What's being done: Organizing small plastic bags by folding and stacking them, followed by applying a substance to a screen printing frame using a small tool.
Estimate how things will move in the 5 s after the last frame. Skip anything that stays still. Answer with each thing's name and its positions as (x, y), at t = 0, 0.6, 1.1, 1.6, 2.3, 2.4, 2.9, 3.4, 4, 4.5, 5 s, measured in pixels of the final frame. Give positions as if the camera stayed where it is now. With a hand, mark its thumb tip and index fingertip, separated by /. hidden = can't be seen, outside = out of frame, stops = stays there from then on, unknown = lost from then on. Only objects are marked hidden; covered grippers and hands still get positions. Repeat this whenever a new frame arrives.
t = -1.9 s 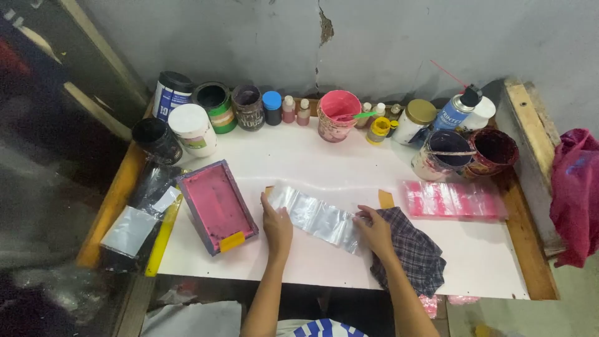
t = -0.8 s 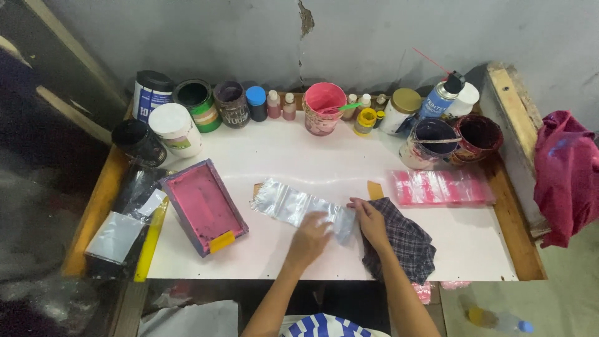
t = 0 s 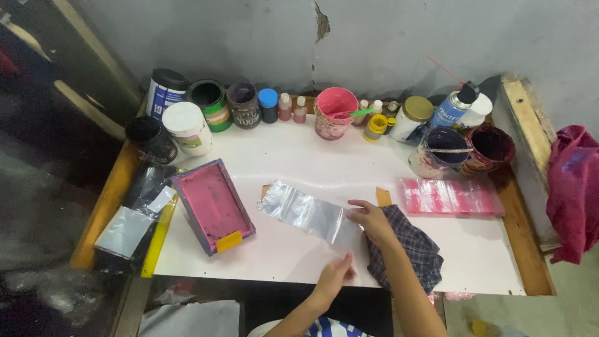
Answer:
thick stack of clear plastic bags: (312, 214) (317, 229) (323, 262) (312, 226) (312, 214) stops
left hand: (349, 251)/(353, 273) (324, 234)/(326, 229) (325, 280)/(327, 277) (293, 225)/(293, 217) (274, 192)/(278, 188) (280, 191)/(281, 181) (348, 241)/(350, 221) (362, 246)/(360, 231) (356, 243)/(351, 238) stops
right hand: (348, 214)/(347, 204) (358, 213)/(344, 218) (319, 218)/(322, 227) (350, 223)/(355, 220) (348, 225)/(350, 221) (349, 225)/(350, 222) (374, 217)/(376, 211) (375, 222)/(378, 211) (374, 217)/(371, 211) (373, 217)/(370, 213) (364, 215)/(360, 209)

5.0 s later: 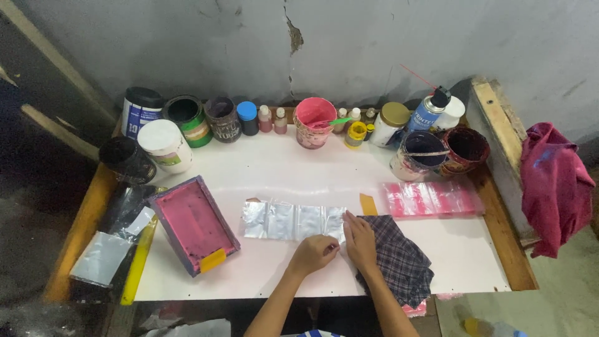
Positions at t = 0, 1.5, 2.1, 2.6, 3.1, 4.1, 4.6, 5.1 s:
left hand: (339, 248)/(337, 246) (338, 237)/(336, 228) (303, 220)/(305, 219) (346, 244)/(336, 231) (326, 228)/(325, 226) (345, 247)/(337, 237) (338, 239)/(334, 238) (309, 220)/(308, 221)
right hand: (346, 223)/(342, 217) (337, 235)/(340, 237) (340, 233)/(339, 235) (343, 231)/(339, 235) (334, 236)/(337, 230) (341, 234)/(345, 221) stops

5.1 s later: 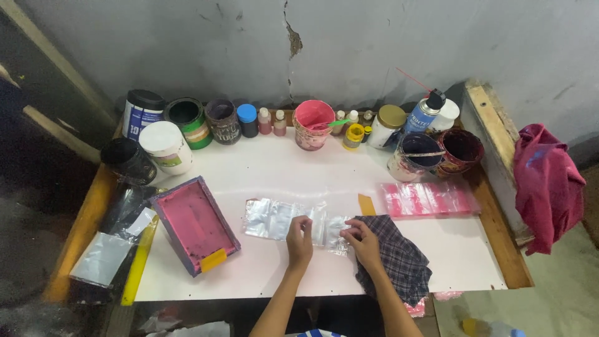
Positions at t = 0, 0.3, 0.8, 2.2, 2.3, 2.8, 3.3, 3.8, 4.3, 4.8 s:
left hand: (310, 220)/(309, 221) (312, 221)/(311, 222) (345, 244)/(336, 234) (330, 232)/(325, 220) (332, 235)/(327, 221) (340, 241)/(335, 225) (320, 227)/(312, 214) (328, 231)/(328, 222) (347, 245)/(339, 235) (311, 243)/(326, 218)
right hand: (340, 233)/(345, 223) (340, 234)/(343, 224) (344, 233)/(344, 225) (339, 233)/(343, 218) (340, 233)/(344, 218) (337, 233)/(343, 219) (340, 230)/(351, 215) (341, 228)/(341, 225) (337, 227)/(340, 223) (317, 208)/(318, 208)

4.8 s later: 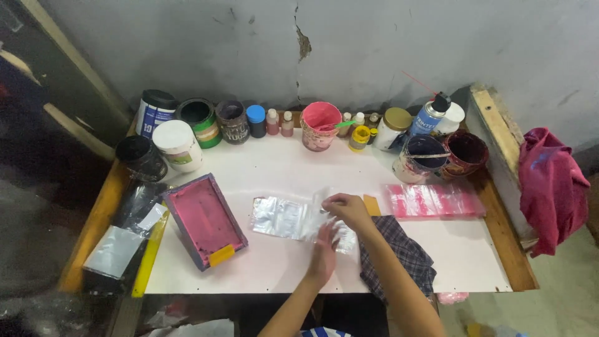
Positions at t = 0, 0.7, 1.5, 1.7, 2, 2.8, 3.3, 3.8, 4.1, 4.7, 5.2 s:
thin stack of clear plastic bags: (314, 211) (309, 217) (265, 155) (263, 151) (262, 150) (260, 155) stops
left hand: (317, 239)/(332, 216) (270, 206)/(282, 201) (235, 148)/(233, 157) (230, 148)/(229, 155) (231, 148)/(228, 155) (313, 226)/(300, 207) (307, 235)/(289, 223) stops
right hand: (323, 205)/(324, 205) (356, 215)/(358, 211) (305, 161)/(308, 159) (301, 155)/(304, 155) (300, 153)/(302, 152) (304, 191)/(305, 193) (294, 204)/(301, 206) (291, 202)/(308, 209) (290, 198)/(307, 206) (287, 200)/(305, 209) (305, 214)/(304, 215)

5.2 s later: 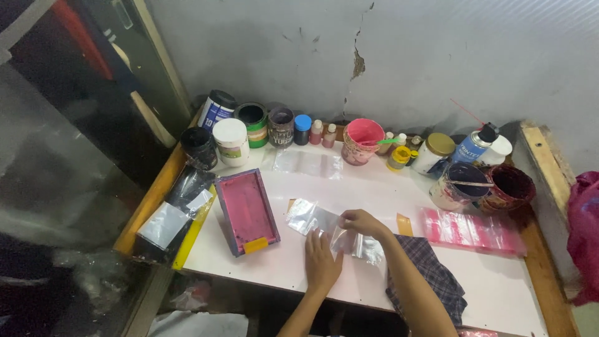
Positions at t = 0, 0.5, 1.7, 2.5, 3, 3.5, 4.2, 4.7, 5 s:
thick stack of clear plastic bags: (334, 231) (332, 233) (240, 237) (207, 240) (210, 234) stops
left hand: (341, 249)/(326, 233) (326, 245)/(325, 235) (219, 270)/(206, 265) (193, 245)/(195, 250) (205, 236)/(185, 235) (337, 219)/(336, 211) (340, 191)/(335, 182) (338, 192)/(332, 183) (340, 191)/(336, 178)
right hand: (342, 225)/(341, 227) (342, 224)/(339, 225) (248, 242)/(250, 230) (242, 258)/(237, 253) (288, 250)/(283, 247) (361, 220)/(359, 215) (342, 193)/(340, 186) (339, 193)/(334, 180) (341, 193)/(336, 177)

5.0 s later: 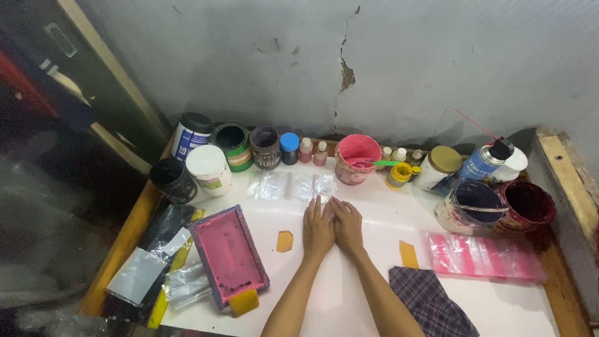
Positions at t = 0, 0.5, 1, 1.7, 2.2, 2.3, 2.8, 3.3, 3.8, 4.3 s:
single clear plastic bag: hidden hidden hidden (294, 187) (294, 185) (296, 187) (312, 191) (353, 216) (356, 224) (355, 223)
left hand: (333, 218)/(328, 204) (333, 219)/(325, 201) (332, 218)/(320, 202) (330, 210)/(323, 201) (309, 186)/(315, 183) (306, 184)/(309, 181) (285, 178)/(287, 173) (266, 175)/(280, 171) (298, 170)/(284, 170) (275, 176)/(279, 171)
right hand: (335, 217)/(329, 200) (337, 208)/(337, 195) (330, 192)/(331, 192) (333, 184)/(333, 180) (334, 185)/(331, 181) (338, 188)/(334, 184) (364, 210)/(360, 205) (407, 246)/(403, 242) (411, 256)/(406, 251) (410, 258)/(404, 252)

